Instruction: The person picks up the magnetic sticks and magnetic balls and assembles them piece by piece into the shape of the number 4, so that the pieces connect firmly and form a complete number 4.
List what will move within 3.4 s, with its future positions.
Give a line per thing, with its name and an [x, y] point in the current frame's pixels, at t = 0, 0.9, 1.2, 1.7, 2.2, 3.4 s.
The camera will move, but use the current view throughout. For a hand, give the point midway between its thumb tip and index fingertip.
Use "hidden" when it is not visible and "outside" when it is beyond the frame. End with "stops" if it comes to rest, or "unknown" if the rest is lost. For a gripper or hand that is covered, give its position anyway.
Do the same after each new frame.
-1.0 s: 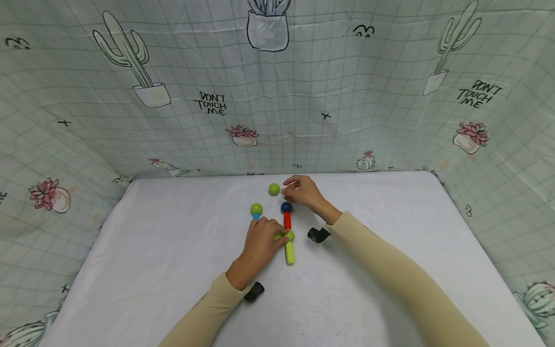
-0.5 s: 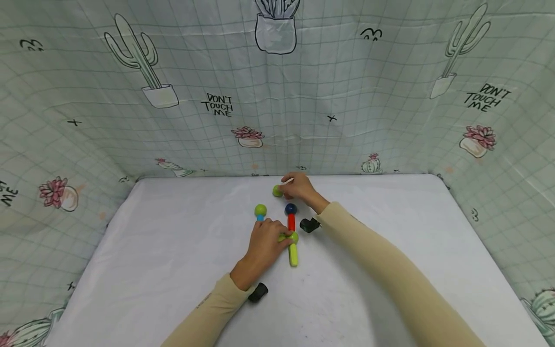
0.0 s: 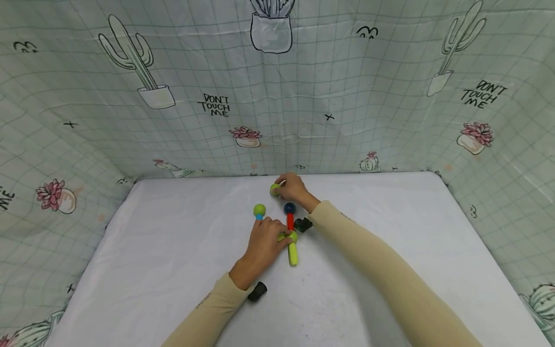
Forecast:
green magnetic ball: [275, 190] [303, 211] [309, 233] [305, 268] [300, 273] [295, 273]
right hand: [277, 188] [303, 210] [309, 231] [307, 265] [302, 271] [302, 268]

